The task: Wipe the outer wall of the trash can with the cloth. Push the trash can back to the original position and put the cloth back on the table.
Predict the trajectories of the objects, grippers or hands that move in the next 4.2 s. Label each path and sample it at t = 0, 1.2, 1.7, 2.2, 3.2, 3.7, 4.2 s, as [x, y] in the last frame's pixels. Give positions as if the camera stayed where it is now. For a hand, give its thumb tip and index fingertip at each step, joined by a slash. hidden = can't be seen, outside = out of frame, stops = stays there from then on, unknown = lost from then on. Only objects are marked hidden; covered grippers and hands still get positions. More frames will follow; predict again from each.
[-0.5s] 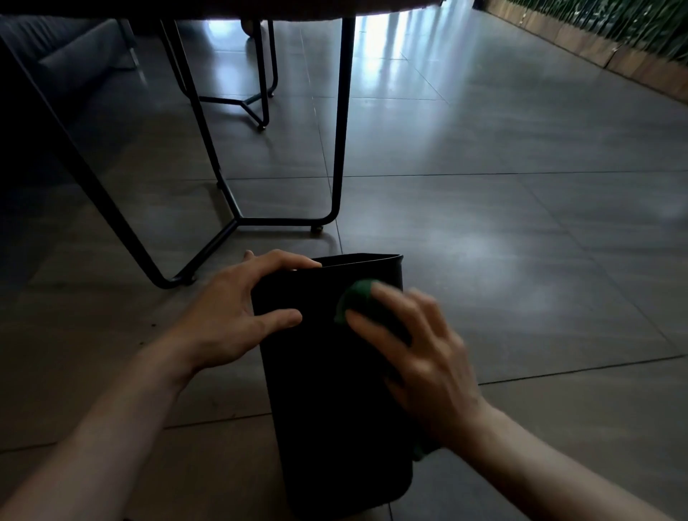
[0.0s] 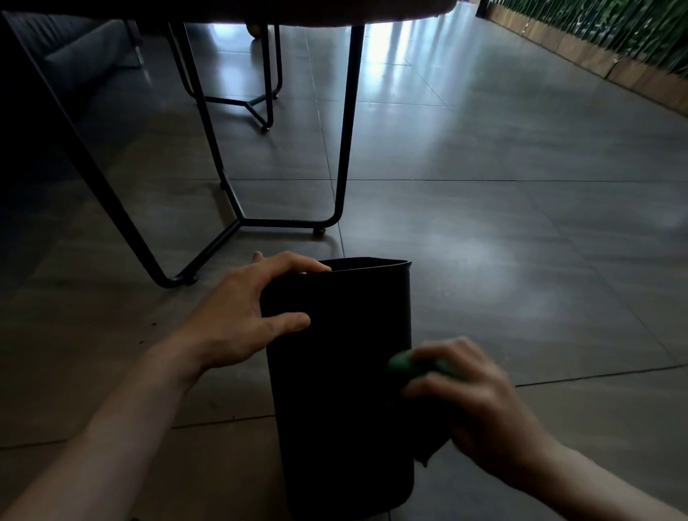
black trash can: [340, 387] [284, 377] [297, 353] [308, 217] stops
dark green cloth: [425, 392] [412, 352] [424, 359] [497, 281] [433, 112] outside hidden
left hand: [308, 317]/[330, 269] [197, 268]/[194, 250] [209, 304]/[211, 275] [200, 328]/[170, 298] [511, 93]/[445, 18] outside unknown
right hand: [424, 387]/[408, 389] [390, 303]/[392, 300] [396, 303]/[402, 305] [455, 226]/[459, 228] [403, 171]/[373, 108] outside unknown

